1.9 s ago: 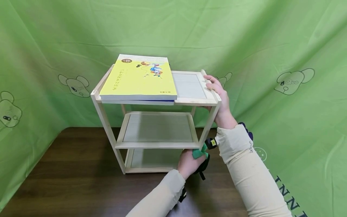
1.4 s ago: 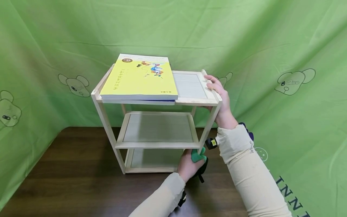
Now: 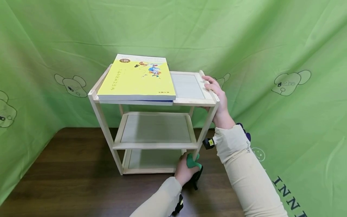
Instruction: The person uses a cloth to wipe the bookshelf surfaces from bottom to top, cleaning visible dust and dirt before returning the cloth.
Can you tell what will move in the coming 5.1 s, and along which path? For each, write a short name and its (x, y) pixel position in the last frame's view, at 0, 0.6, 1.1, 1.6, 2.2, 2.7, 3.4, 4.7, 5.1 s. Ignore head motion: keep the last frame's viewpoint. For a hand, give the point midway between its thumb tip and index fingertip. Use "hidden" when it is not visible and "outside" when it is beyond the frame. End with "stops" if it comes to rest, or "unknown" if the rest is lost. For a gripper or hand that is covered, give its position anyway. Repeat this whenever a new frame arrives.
green cleaning cloth: (192, 162) (192, 161) (194, 157) (196, 155) (195, 155) (193, 159) (191, 163) (193, 159) (194, 156)
left hand: (199, 160) (200, 159) (202, 154) (205, 153) (203, 152) (201, 156) (198, 162) (201, 155) (202, 152)

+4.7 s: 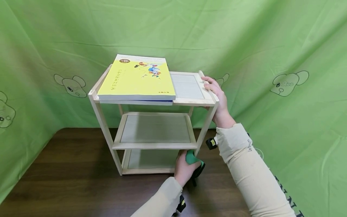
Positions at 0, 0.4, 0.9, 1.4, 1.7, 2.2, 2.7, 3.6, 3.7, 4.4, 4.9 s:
green cleaning cloth: (192, 159) (193, 155) (194, 155) (193, 156) (192, 158) (190, 163) (188, 163) (182, 167) (180, 168) (167, 169) (159, 171)
left hand: (200, 155) (202, 152) (202, 152) (200, 153) (200, 156) (198, 160) (195, 162) (188, 165) (186, 166) (175, 167) (167, 170)

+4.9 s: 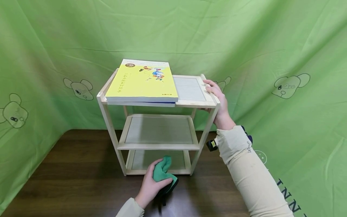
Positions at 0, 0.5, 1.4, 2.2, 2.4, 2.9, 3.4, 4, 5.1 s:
green cleaning cloth: (162, 171) (154, 173) (140, 175) (123, 176) (118, 175) (110, 164) (112, 153) (115, 147) (114, 147)
left hand: (170, 170) (161, 171) (146, 174) (129, 174) (123, 173) (114, 162) (116, 151) (121, 142) (121, 144)

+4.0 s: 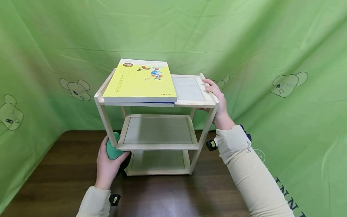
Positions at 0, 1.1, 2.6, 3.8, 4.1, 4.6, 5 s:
green cleaning cloth: (114, 148) (113, 148) (119, 160) (121, 165) (120, 165) (119, 164) (117, 161)
left hand: (119, 143) (120, 145) (124, 156) (125, 162) (124, 163) (123, 160) (120, 155)

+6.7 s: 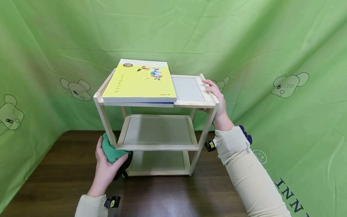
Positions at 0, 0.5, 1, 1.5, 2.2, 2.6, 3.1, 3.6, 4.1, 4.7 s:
green cleaning cloth: (112, 150) (113, 151) (113, 151) (113, 151) (115, 157) (116, 159) (118, 161) (119, 163) (119, 165) (116, 172)
left hand: (115, 146) (119, 147) (119, 146) (118, 147) (120, 152) (120, 154) (121, 157) (123, 161) (122, 164) (119, 170)

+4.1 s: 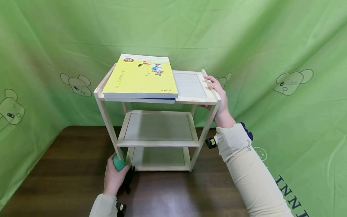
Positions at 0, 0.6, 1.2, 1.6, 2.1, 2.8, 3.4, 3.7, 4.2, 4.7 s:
green cleaning cloth: (119, 162) (117, 168) (119, 164) (126, 149) (133, 132) (139, 130) (141, 133) (143, 133) (148, 133) (157, 134)
left hand: (123, 160) (120, 166) (123, 162) (133, 150) (141, 135) (149, 133) (152, 138) (153, 138) (160, 139) (169, 140)

